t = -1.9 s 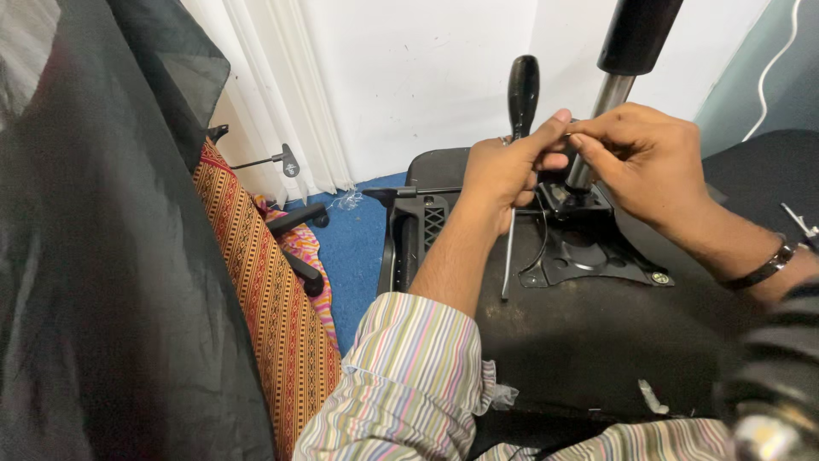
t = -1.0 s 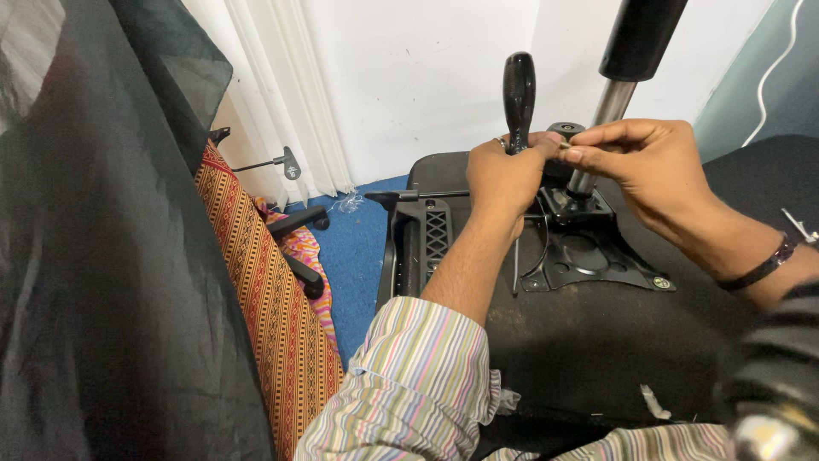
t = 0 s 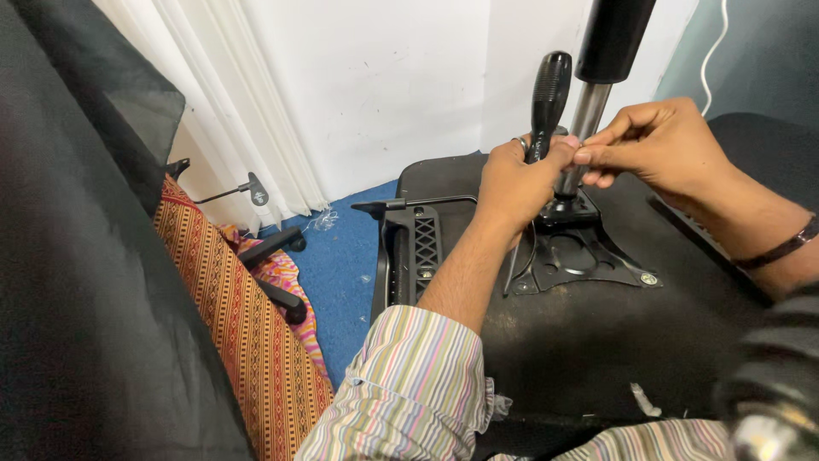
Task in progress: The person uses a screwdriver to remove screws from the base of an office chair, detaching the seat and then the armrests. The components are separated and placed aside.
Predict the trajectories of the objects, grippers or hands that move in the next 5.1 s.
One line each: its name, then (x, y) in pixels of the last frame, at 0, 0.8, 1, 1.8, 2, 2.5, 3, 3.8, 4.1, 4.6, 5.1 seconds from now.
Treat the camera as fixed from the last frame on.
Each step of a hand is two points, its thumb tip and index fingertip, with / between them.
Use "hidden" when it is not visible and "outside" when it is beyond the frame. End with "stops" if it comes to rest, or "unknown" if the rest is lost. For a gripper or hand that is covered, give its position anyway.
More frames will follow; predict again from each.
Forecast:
black-handled screwdriver: (539, 146) (611, 184) (606, 185) (571, 178) (552, 156) (511, 160) (501, 173) (526, 187) (537, 146) (710, 118) (681, 160)
metal screw with washer: (577, 149) (718, 169) (722, 195) (732, 210) (755, 202) hidden hidden hidden hidden hidden hidden
left hand: (571, 142)/(576, 146) (639, 181)/(629, 167) (636, 185)/(622, 170) (611, 175)/(583, 189) (590, 144)/(564, 162) (549, 138)/(527, 155) (535, 153)/(519, 169) (574, 175)/(544, 180) (552, 157)/(567, 130) (653, 224)/(660, 195) (640, 255)/(631, 260)
right hand: (590, 147)/(589, 149) (718, 178)/(721, 174) (724, 207)/(730, 203) (725, 194)/(740, 178) (700, 126)/(689, 125) (578, 149)/(547, 170) (544, 145)/(527, 181) (537, 173)/(539, 186) (657, 84)/(624, 79) (768, 15)/(711, 48) (725, 43)/(709, 79)

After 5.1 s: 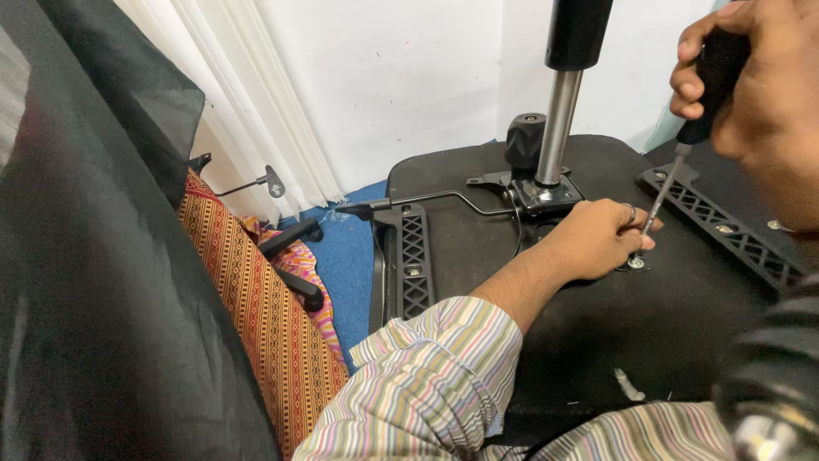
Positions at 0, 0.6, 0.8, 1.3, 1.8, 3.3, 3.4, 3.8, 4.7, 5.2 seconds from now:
black-handled screwdriver: (687, 138) (694, 146) (692, 147) (686, 135) (706, 138) (694, 135) (682, 133) (688, 132) (683, 131) (695, 133)
left hand: (645, 236)/(637, 242) (640, 241)/(663, 236) (641, 240)/(663, 241) (642, 238)/(648, 239) (663, 237)/(658, 235) (654, 241)/(649, 232) (654, 238)/(648, 230) (652, 238)/(650, 230) (651, 241)/(647, 230) (653, 240)/(655, 223)
right hand: (733, 15)/(716, 54) outside outside/(729, 20) outside/(719, 30) outside/(753, 38) (783, 21)/(731, 33) (771, 10)/(731, 13) (764, 8)/(736, 5) (747, 25)/(738, 10) (783, 24)/(751, 16)

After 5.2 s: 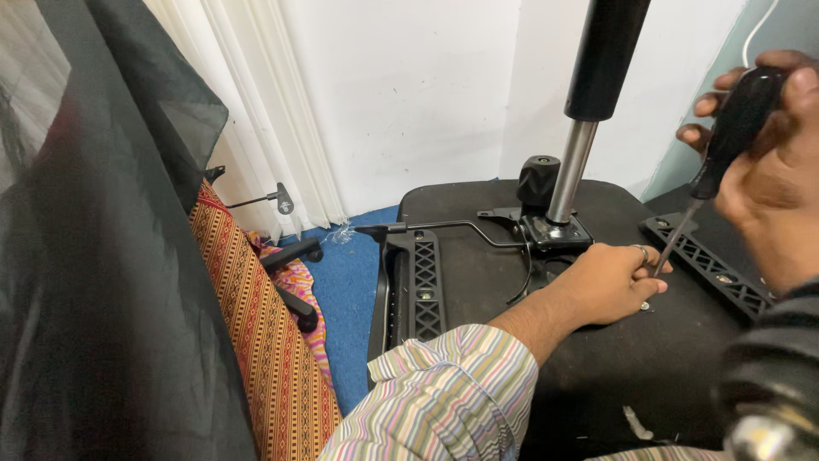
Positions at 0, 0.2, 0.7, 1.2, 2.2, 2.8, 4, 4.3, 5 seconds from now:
right hand: (786, 98)/(756, 87) (791, 93)/(760, 83) (800, 95)/(771, 81) (803, 93)/(764, 74) (813, 92)/(763, 80) (801, 99)/(759, 80) (784, 97)/(754, 80) (794, 95)/(756, 72) (802, 92)/(770, 68)

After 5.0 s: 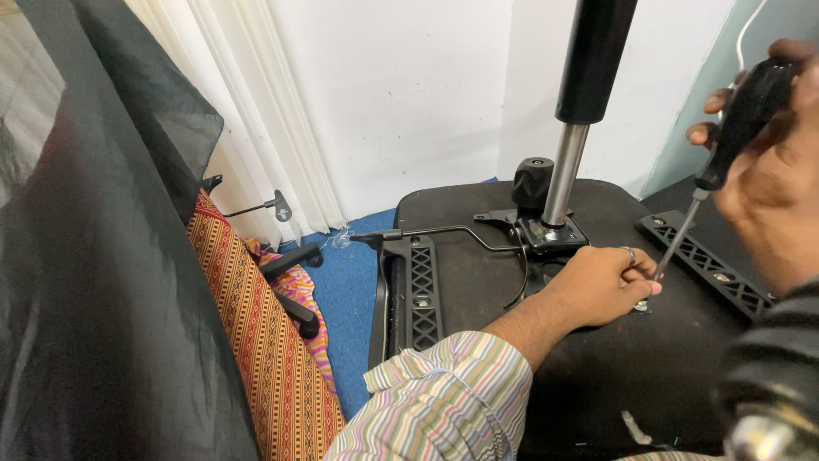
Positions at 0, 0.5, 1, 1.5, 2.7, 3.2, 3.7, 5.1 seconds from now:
black-handled screwdriver: (708, 182) (707, 185) (710, 187) (705, 181) (632, 138) (647, 145) (616, 146) (619, 146)
left hand: (656, 289)/(650, 278) (657, 281)/(658, 263) (680, 276)/(674, 247) (680, 261)/(677, 248) (617, 223)/(612, 211) (610, 224)/(614, 214) (605, 227)/(606, 215) (605, 229)/(612, 211)
right hand: (794, 89)/(761, 66) (807, 94)/(761, 74) (798, 96)/(761, 77) (788, 98)/(748, 79) (630, 295)/(664, 300) (641, 303)/(654, 299) (649, 306)/(656, 301) (656, 314)/(658, 300)

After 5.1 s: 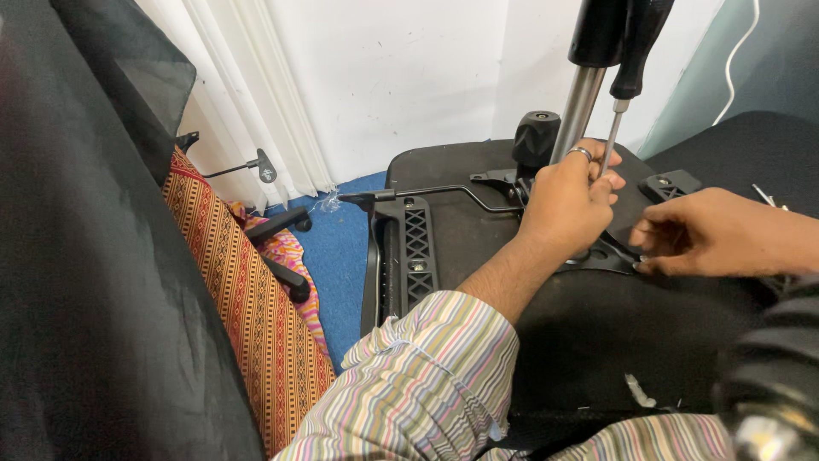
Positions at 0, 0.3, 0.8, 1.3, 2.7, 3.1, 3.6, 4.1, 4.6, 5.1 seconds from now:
black-handled screwdriver: (624, 90) (624, 88) (620, 88) (619, 88) (616, 94) (634, 98) (632, 101) (621, 99) (607, 92) (606, 90)
metal screw with washer: (639, 266) (640, 267) (636, 268) (633, 264) (638, 262) (665, 265) (661, 264) (636, 195) (641, 189) (640, 181)
left hand: (605, 181)/(613, 162) (603, 179)/(610, 162) (600, 178)/(607, 161) (600, 177)/(608, 158) (600, 178)/(609, 167) (590, 180)/(606, 168) (596, 182)/(598, 170) (627, 191)/(591, 191) (604, 173)/(584, 176) (618, 172)/(591, 177)
right hand: (651, 269)/(652, 255) (651, 264)/(639, 262) (648, 270)/(644, 260) (650, 270)/(647, 263) (646, 273)/(641, 262) (650, 266)/(642, 258) (676, 275)/(669, 263) (647, 196)/(648, 198) (669, 186)/(648, 180) (665, 185)/(653, 178)

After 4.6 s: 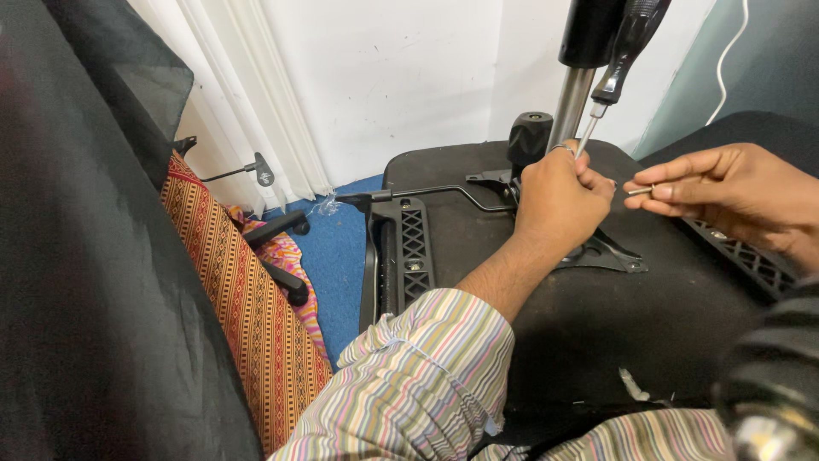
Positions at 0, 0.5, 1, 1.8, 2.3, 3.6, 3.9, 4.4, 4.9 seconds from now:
black-handled screwdriver: (604, 95) (603, 93) (621, 93) (670, 147) (676, 154) (653, 199) (578, 99) (512, 83) (509, 0)
metal screw with washer: (640, 191) (638, 183) (643, 184) (718, 182) (743, 221) hidden hidden hidden hidden
chair base with gas lift and mounting plate: (527, 192) (527, 192) (527, 192) (527, 192) (527, 192) (551, 189) (562, 163) (572, 134) (549, 150)
left hand: (603, 175)/(583, 179) (617, 175)/(590, 179) (635, 185)/(617, 188) (638, 209)/(618, 220) (642, 217)/(620, 223) (617, 209)/(574, 220) (551, 132)/(542, 167) (540, 92)/(551, 104) (553, 53)/(514, 88)
right hand: (668, 187)/(647, 181) (663, 187)/(652, 180) (660, 184)/(648, 180) (727, 182)/(728, 183) (732, 211)/(737, 214) (572, 96)/(546, 123) (530, 88)/(537, 99) (529, 102)/(526, 113) (511, 117)/(509, 136)

